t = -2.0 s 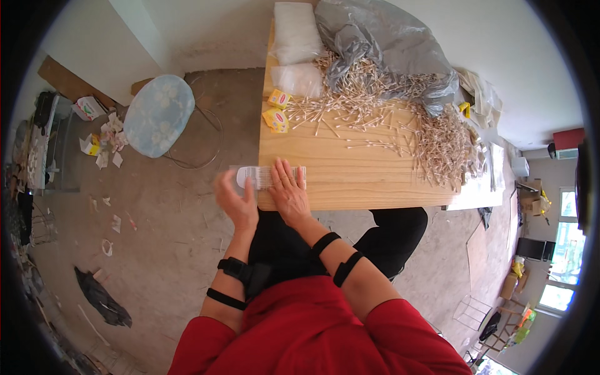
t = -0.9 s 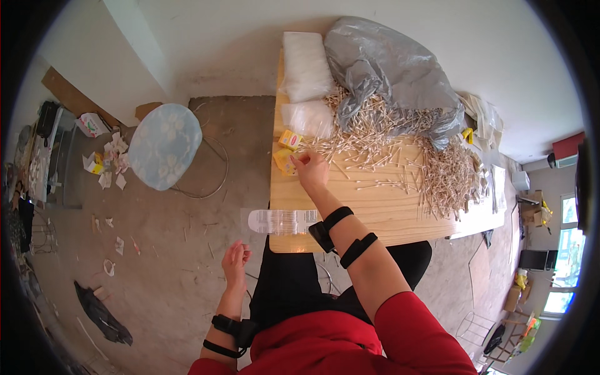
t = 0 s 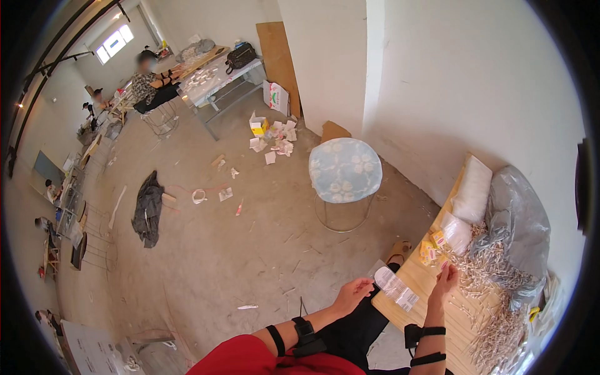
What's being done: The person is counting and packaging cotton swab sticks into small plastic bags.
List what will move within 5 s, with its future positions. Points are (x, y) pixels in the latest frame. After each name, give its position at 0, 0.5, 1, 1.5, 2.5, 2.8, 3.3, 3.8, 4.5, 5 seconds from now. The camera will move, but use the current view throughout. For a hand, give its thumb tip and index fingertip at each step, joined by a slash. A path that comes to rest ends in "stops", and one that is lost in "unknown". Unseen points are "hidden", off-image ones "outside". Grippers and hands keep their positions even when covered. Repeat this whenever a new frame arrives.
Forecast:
yellow paper label: (442, 263) (382, 301) (403, 293) (398, 289) (391, 285) stops
left hand: (370, 285)/(373, 282) (377, 304)/(375, 302) (367, 266)/(363, 265) (381, 275)/(380, 274) (378, 273)/(379, 274) (376, 267)/(380, 272) (374, 270)/(376, 274) (372, 268)/(372, 274) (383, 268)/(381, 270) (371, 262)/(371, 263)
right hand: (447, 265)/(446, 264) (387, 308)/(385, 309) (405, 297)/(410, 294) (399, 293)/(404, 290) (397, 289)/(402, 286) (409, 290)/(415, 281) (409, 289)/(413, 280) (407, 289)/(411, 281) (400, 285)/(405, 275) (412, 297)/(413, 288)

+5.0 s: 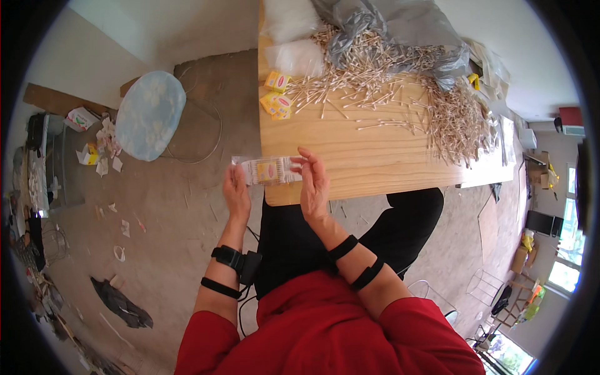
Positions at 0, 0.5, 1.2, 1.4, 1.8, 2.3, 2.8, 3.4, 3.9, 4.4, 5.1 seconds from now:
row of cotton swabs: hidden hidden (344, 152) (344, 179) (352, 176) (351, 174) (351, 176) (350, 175) (352, 169) stops
left hand: (237, 168)/(242, 166) (319, 193)/(321, 188) (342, 157)/(342, 155) (342, 183)/(342, 180) (347, 180)/(348, 176) (346, 178)/(346, 172) (347, 178)/(346, 172) (346, 177)/(345, 172) (346, 177)/(349, 160) stops
right hand: (306, 163)/(298, 153) (379, 136)/(378, 131) (398, 133)/(400, 130) (384, 138)/(385, 138) (394, 134)/(396, 134) (378, 153)/(377, 151) (373, 148)/(375, 147) (378, 162)/(379, 160) (356, 149)/(357, 148) (369, 147)/(369, 146) (409, 137)/(412, 135)

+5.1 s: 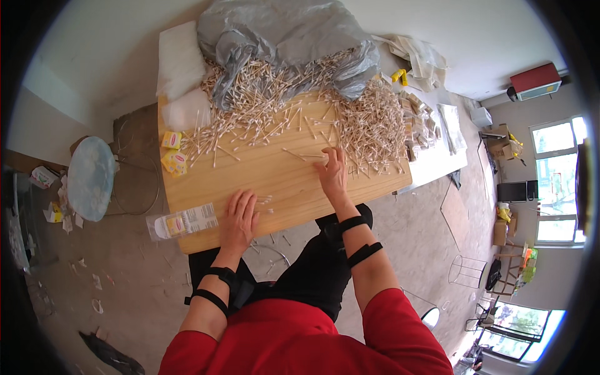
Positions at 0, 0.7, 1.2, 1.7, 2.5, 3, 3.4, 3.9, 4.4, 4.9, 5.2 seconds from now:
left hand: (256, 216)/(254, 196) (257, 215)/(248, 191) (260, 217)/(251, 192) (260, 215)/(251, 192) (260, 215)/(251, 191) (260, 214)/(252, 189) (260, 215)/(253, 193) (260, 215)/(252, 190) (259, 216)/(252, 191) (260, 216)/(247, 187) (258, 212)/(238, 179)
right hand: (320, 158)/(323, 156) (260, 189)/(262, 188) (255, 160)/(256, 157) (255, 166)/(255, 164) (260, 177)/(259, 175) (263, 165)/(268, 162) (271, 151)/(275, 150) (266, 177)/(268, 175) (272, 149)/(276, 149) (265, 187)/(261, 182) (283, 193)/(285, 179)

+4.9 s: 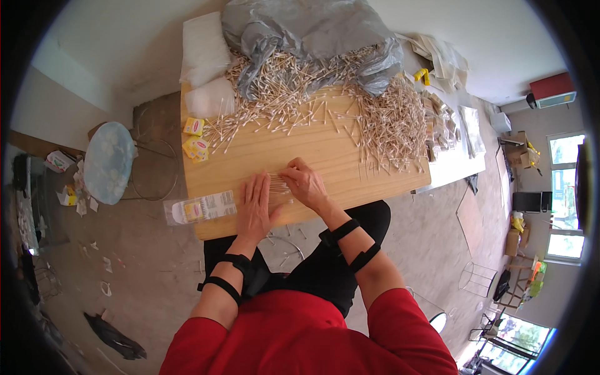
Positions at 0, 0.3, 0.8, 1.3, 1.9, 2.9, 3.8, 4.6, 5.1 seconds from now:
row of cotton swabs: (277, 186) (276, 189) (275, 186) (279, 184) (273, 189) (273, 191) (267, 190) (260, 192) (231, 201)
left hand: (279, 206)/(268, 176) (277, 203)/(259, 168) (271, 198)/(259, 170) (275, 196)/(264, 170) (266, 199)/(261, 173) (263, 183)/(244, 162) (263, 206)/(251, 165) (251, 182)/(247, 165) (210, 198)/(201, 181)
right hand: (285, 178)/(282, 172) (303, 185)/(306, 171) (296, 178)/(294, 166) (294, 177)/(293, 173) (351, 145)/(354, 143) (300, 186)/(302, 173) (293, 186)/(288, 174) (272, 180)/(267, 169) (253, 194)/(249, 173)

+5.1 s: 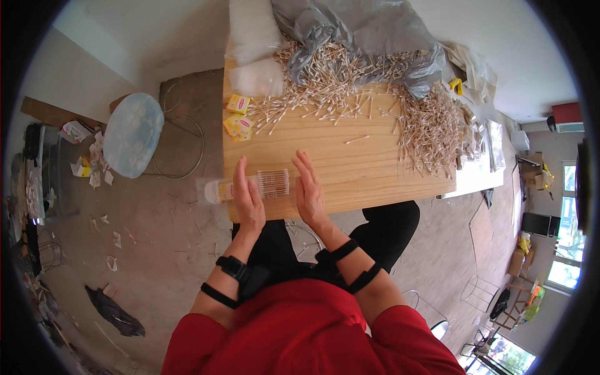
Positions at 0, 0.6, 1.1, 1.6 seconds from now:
left hand: (251, 178)/(242, 159) (284, 215)/(268, 179) (273, 205)/(267, 170) (270, 200)/(271, 171)
right hand: (295, 179)/(295, 157) (274, 191)/(276, 166) (278, 191)/(276, 168) (280, 189)/(279, 167)

